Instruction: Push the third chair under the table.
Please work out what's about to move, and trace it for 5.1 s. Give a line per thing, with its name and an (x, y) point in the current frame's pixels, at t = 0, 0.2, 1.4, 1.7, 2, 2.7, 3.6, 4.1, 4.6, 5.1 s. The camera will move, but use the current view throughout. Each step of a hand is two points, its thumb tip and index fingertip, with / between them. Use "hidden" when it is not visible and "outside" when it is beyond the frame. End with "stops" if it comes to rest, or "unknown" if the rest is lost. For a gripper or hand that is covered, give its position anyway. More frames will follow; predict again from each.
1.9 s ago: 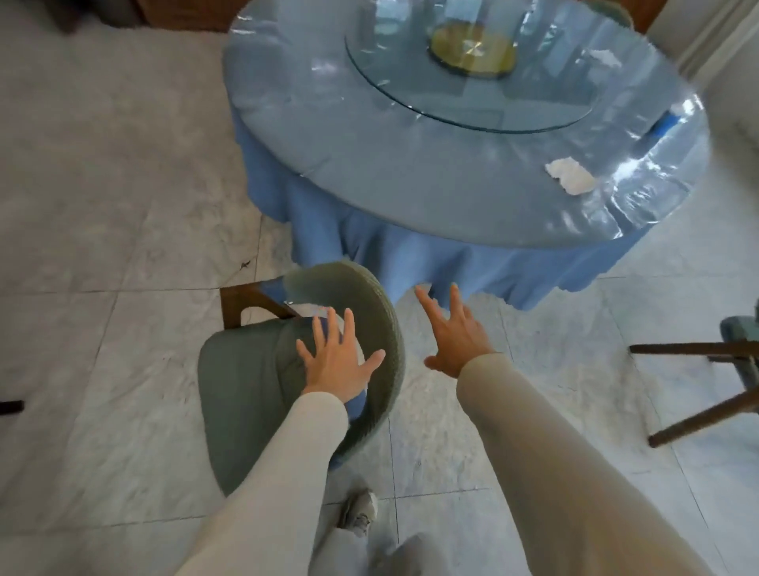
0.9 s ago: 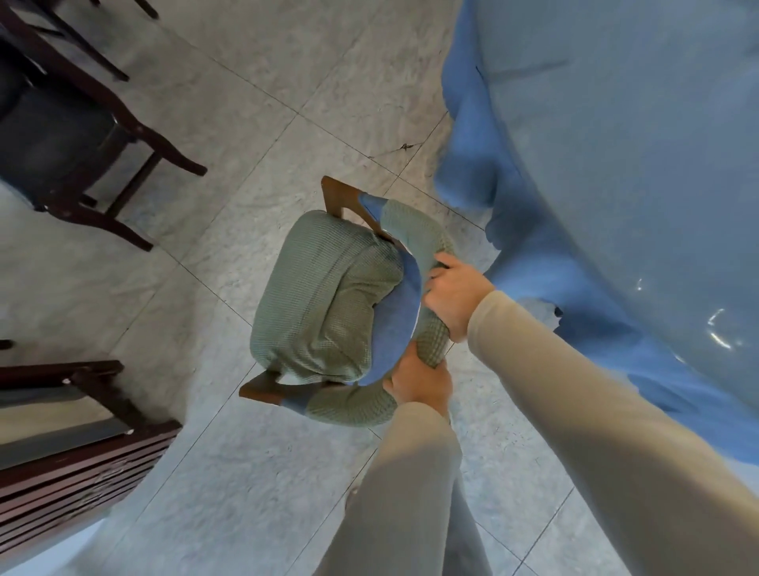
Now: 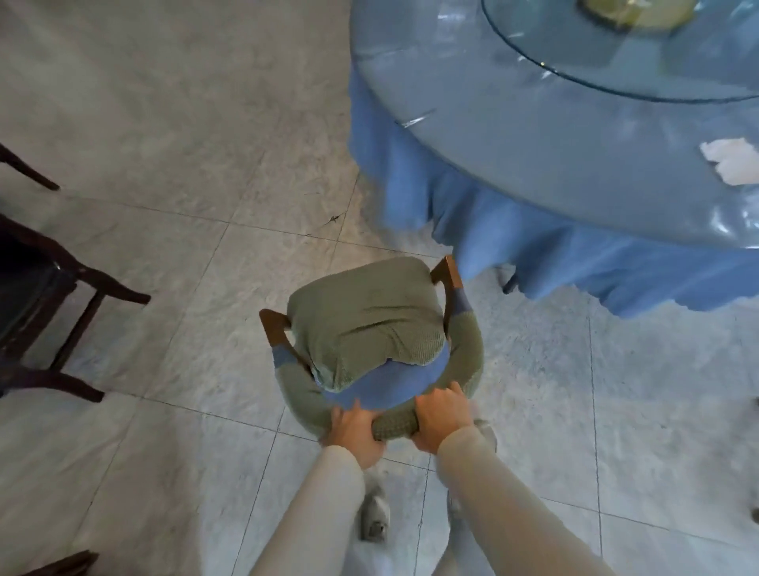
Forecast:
green-covered wooden armchair: (374, 344) (377, 373) (373, 358) (375, 314) (380, 258) (401, 193) (395, 148) (391, 138) (384, 141) (383, 126)
left hand: (383, 437)/(391, 419) (334, 467)/(356, 437) (327, 408)/(331, 401) (326, 353)/(334, 344) (334, 287)/(338, 285) (361, 212)/(380, 173) (380, 144)/(407, 96) (374, 137)/(392, 109) (367, 141)/(372, 121) (372, 126)/(393, 92)
right hand: (414, 422)/(421, 418) (364, 479)/(386, 476) (352, 420)/(372, 417) (350, 360)/(368, 360) (355, 297)/(373, 296) (372, 220)/(403, 180) (376, 147)/(421, 115) (378, 140)/(420, 111) (371, 147)/(409, 114) (375, 135)/(411, 100)

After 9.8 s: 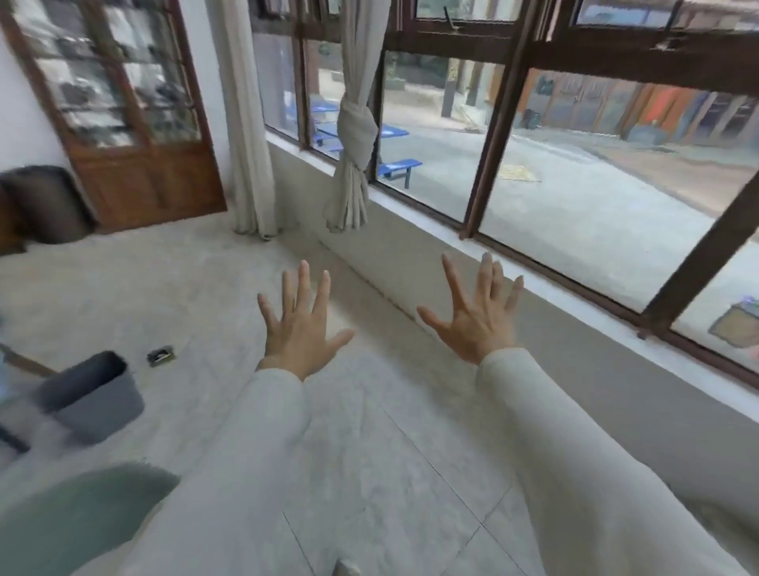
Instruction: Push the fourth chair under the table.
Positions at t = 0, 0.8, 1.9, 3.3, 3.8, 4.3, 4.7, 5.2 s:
green-covered wooden armchair: (77, 517) (77, 517) outside outside outside outside outside outside
left hand: (355, 325)/(322, 272) (76, 480)/outside (119, 470)/(78, 519) outside outside outside outside outside
right hand: (420, 303)/(449, 253) (50, 436)/outside (24, 512)/(19, 545) outside outside outside outside outside

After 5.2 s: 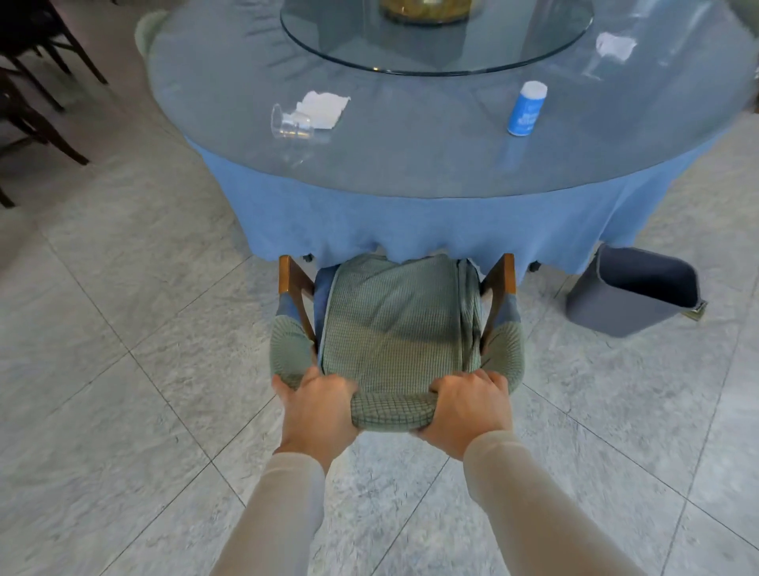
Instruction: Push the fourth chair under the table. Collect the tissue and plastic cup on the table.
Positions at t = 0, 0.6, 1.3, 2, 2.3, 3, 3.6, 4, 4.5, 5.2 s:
green-covered wooden armchair: (396, 335) (376, 243) (367, 199) (323, 152) stops
crumpled white tissue: (614, 46) (614, 46) (614, 46) (614, 46) (614, 46) (614, 46) (614, 46) (614, 46) (620, 47) (615, 23)
toothpick: hidden hidden (468, 85) (468, 85) (468, 85) hidden hidden hidden (460, 61) (460, 76)
left hand: (359, 413)/(351, 412) (353, 291)/(350, 226) (347, 232)/(351, 161) (389, 145)/(368, 83) outside outside outside (500, 20)/(480, 10) (479, 47)/(481, 43) (473, 61)/(477, 58)
right hand: (402, 420)/(436, 406) (377, 289)/(412, 213) (375, 231)/(410, 168) (421, 113)/(462, 78) outside outside outside (598, 52)/(599, 53) (585, 60)/(586, 60) (583, 30)/(599, 31)

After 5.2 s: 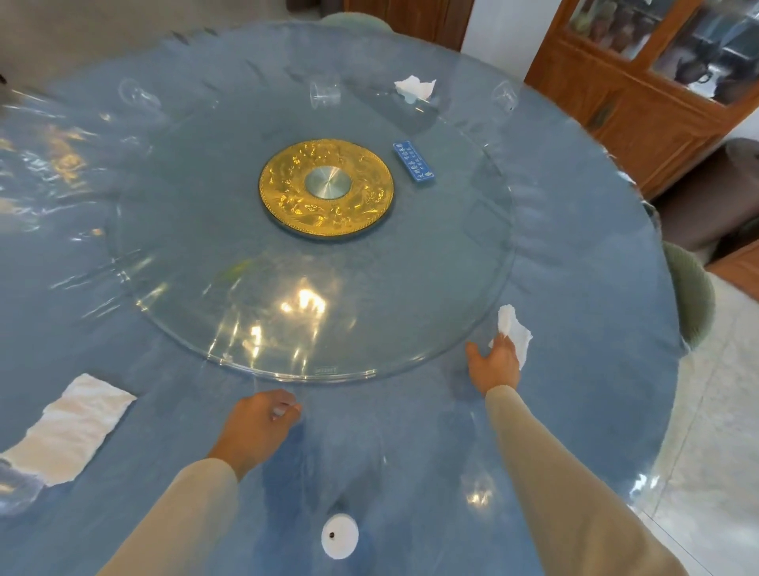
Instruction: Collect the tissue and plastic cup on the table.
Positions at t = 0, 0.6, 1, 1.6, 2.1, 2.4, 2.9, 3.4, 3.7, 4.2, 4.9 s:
crumpled white tissue: (514, 333) (152, 442) outside outside outside outside outside outside outside outside outside
flat white tissue: (69, 429) (69, 429) (66, 428) outside outside outside outside outside outside outside outside
clear plastic cup: (17, 487) (17, 487) (17, 487) (2, 485) outside outside outside outside outside outside outside
toothpick: (286, 406) (157, 470) outside hidden hidden hidden hidden hidden hidden hidden hidden
left hand: (294, 410)/(299, 410) (146, 442)/(164, 431) outside outside outside outside outside outside outside outside outside
right hand: (469, 343)/(495, 334) (160, 440)/(153, 451) (75, 445)/(110, 405) outside outside outside outside outside outside outside outside

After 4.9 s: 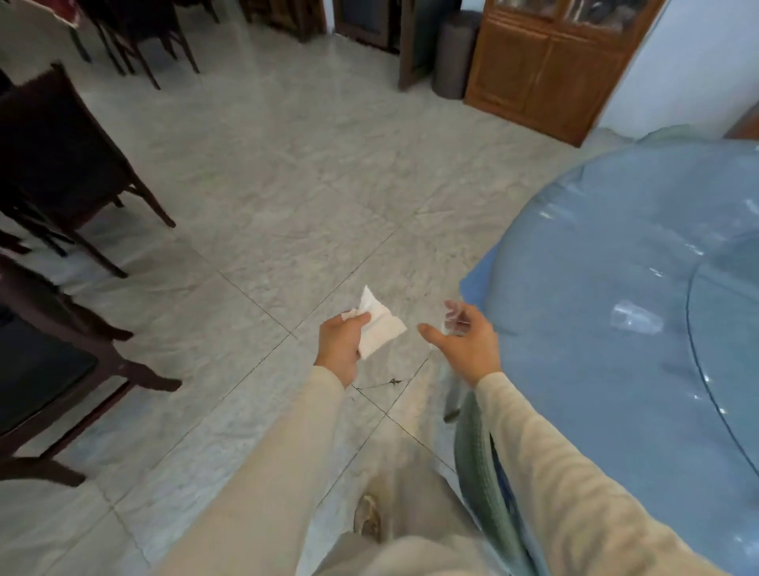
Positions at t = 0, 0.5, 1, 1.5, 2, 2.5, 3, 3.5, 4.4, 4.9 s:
crumpled white tissue: (376, 323) (493, 245) (571, 252) (595, 262) (593, 252) (614, 256) (602, 263) (587, 259) (564, 157) (610, 123)
flat white tissue: (382, 329) (494, 251) (569, 257) (590, 265) (589, 256) (611, 260) (598, 267) (583, 263) (563, 160) (607, 127)
clear plastic cup: (451, 318) (554, 246) (607, 274) (606, 265) (606, 265) (606, 265) (606, 265) (595, 286) (612, 154) (645, 141)
clear plastic cup: (636, 318) (636, 318) (636, 318) (636, 318) (644, 318) (678, 305) (604, 297) (588, 308) (611, 180) (642, 170)
left hand: (372, 318)/(366, 312) (496, 238)/(490, 239) (576, 246)/(574, 246) (603, 254)/(597, 265) (600, 246)/(595, 252) (621, 245)/(615, 254) (607, 257)/(604, 262) (601, 251)/(591, 258) (570, 150)/(565, 156) (617, 117)/(614, 124)
right hand: (421, 325)/(443, 308) (530, 256)/(554, 258) (576, 285)/(604, 298) (577, 340)/(595, 367) (631, 285)/(618, 314) (670, 281)/(688, 311) (593, 268)/(628, 294) (577, 288)/(600, 305) (600, 157)/(626, 173) (633, 146)/(659, 163)

